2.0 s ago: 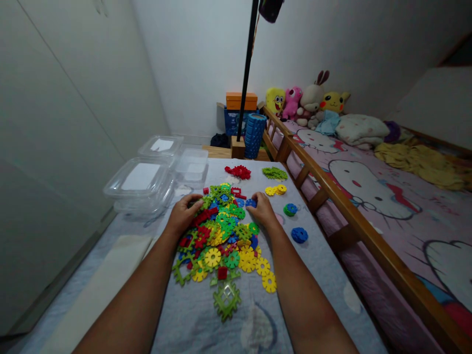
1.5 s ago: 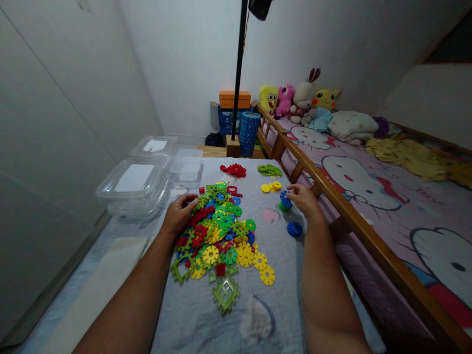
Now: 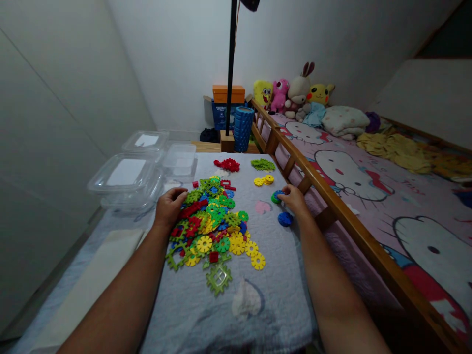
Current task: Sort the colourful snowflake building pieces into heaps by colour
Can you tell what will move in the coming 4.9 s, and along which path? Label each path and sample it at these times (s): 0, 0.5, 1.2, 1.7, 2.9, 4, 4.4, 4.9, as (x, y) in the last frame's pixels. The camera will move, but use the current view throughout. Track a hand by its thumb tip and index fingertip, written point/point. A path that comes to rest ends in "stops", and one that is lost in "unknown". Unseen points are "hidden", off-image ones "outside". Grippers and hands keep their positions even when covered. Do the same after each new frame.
blue snowflake disc: (280, 194) (287, 213) (286, 218) stops
lime green toothed square piece: (218, 277) (218, 277) (218, 277) (218, 277) (219, 258) (243, 191) (259, 164) (258, 164)
left hand: (187, 194)/(188, 193) (186, 194)/(187, 193) (190, 203)/(181, 196) (198, 223)/(185, 203) (194, 210)/(188, 201) (190, 196)/(189, 194) stops
right hand: (278, 196)/(283, 193) (288, 211)/(291, 209) (279, 209)/(280, 207) (226, 266)/(236, 221) (224, 272)/(218, 246) (245, 202)/(245, 185) (263, 166)/(267, 165) (263, 162)/(265, 163)

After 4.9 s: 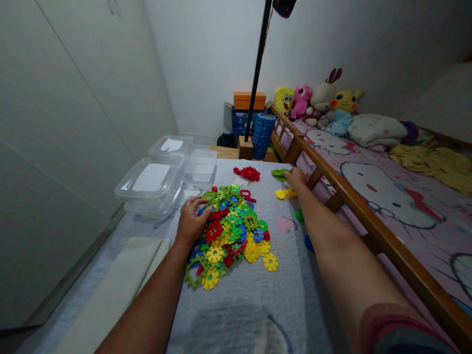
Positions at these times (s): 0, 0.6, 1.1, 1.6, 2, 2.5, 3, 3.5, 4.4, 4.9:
red rectangular frame piece: (246, 193) (246, 193) (247, 195) (252, 188) (250, 195) (252, 177) (250, 176) hidden hidden hidden
red bar piece: (251, 200) (251, 200) (251, 200) (251, 200) (251, 200) (251, 200) (251, 200) (250, 187) (248, 181) hidden
right hand: (285, 173)/(288, 174) (254, 200)/(251, 196) (253, 200)/(248, 197) (256, 191)/(253, 189) (254, 194)/(253, 194) (252, 175)/(253, 174) (257, 198)/(257, 194) (254, 190)/(251, 188) (222, 197)/(219, 193) (238, 204)/(230, 198)

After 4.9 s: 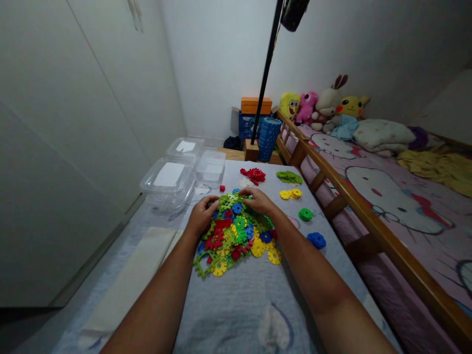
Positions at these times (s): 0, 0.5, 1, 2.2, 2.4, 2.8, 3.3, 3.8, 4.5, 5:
lime green toothed piece: (244, 195) (264, 186) (290, 175) (290, 176) hidden hidden hidden hidden hidden hidden
lime green toothed piece: hidden hidden hidden (248, 206) (252, 201) (287, 174) (286, 174) hidden hidden hidden
lime green toothed ring piece: hidden hidden hidden hidden hidden hidden hidden (246, 200) (247, 196) (263, 183)
right hand: (244, 202)/(237, 196) (266, 185)/(270, 182) (293, 174)/(297, 171) (251, 210)/(252, 208) (257, 200)/(259, 198) (290, 173)/(294, 171) (286, 175)/(291, 172) (252, 204)/(250, 202) (249, 200)/(251, 198) (266, 183)/(270, 181)

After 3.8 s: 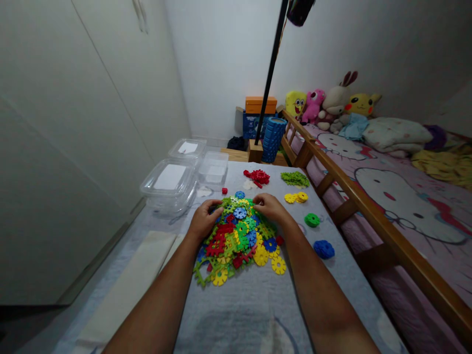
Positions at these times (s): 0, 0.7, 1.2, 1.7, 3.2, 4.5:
lime green toothed ring piece: (249, 205) (249, 201) (267, 187) (297, 173) (295, 177) hidden
lime green toothed frame piece: hidden hidden hidden hidden (256, 194) (296, 177)
right hand: (255, 208)/(253, 206) (252, 204)/(254, 202) (270, 187)/(274, 185) (300, 172)/(301, 169) (263, 194)/(262, 194) (270, 197)/(268, 197)

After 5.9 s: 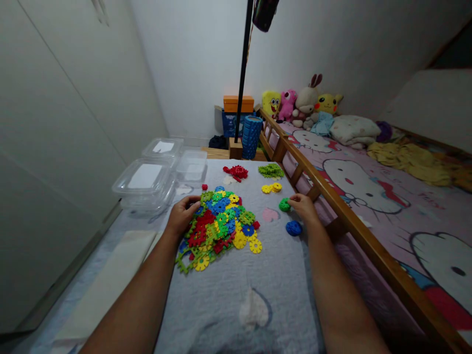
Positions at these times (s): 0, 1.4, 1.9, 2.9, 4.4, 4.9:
lime green gear piece: (248, 217) (247, 219) (260, 197) (269, 168) hidden hidden
lime green toothed frame piece: hidden hidden hidden hidden (254, 169) (266, 170)
left hand: (202, 204)/(201, 200) (206, 218)/(199, 208) (200, 204)/(201, 201) (203, 207)/(203, 204) (199, 201)/(199, 199) (201, 204)/(199, 200)
right hand: (286, 200)/(290, 201) (246, 222)/(250, 217) (261, 191)/(265, 191) (258, 181)/(260, 177) (255, 172)/(259, 174) (269, 162)/(273, 162)

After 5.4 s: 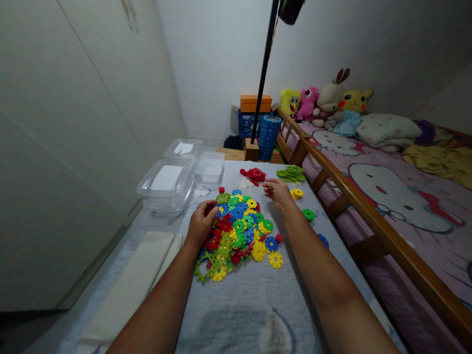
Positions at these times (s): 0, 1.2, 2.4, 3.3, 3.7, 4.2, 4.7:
lime green toothed plate piece: (223, 199) (227, 200) (286, 174) (289, 174) hidden hidden hidden
green snowflake disc: hidden hidden (233, 200) (233, 200) (233, 200) (234, 199) (310, 209)
right hand: (265, 185)/(267, 182) (234, 196)/(233, 194) (289, 173)/(294, 172) (266, 190)/(268, 187) (241, 205)/(237, 202) (237, 199)/(236, 198) (310, 205)/(314, 206)

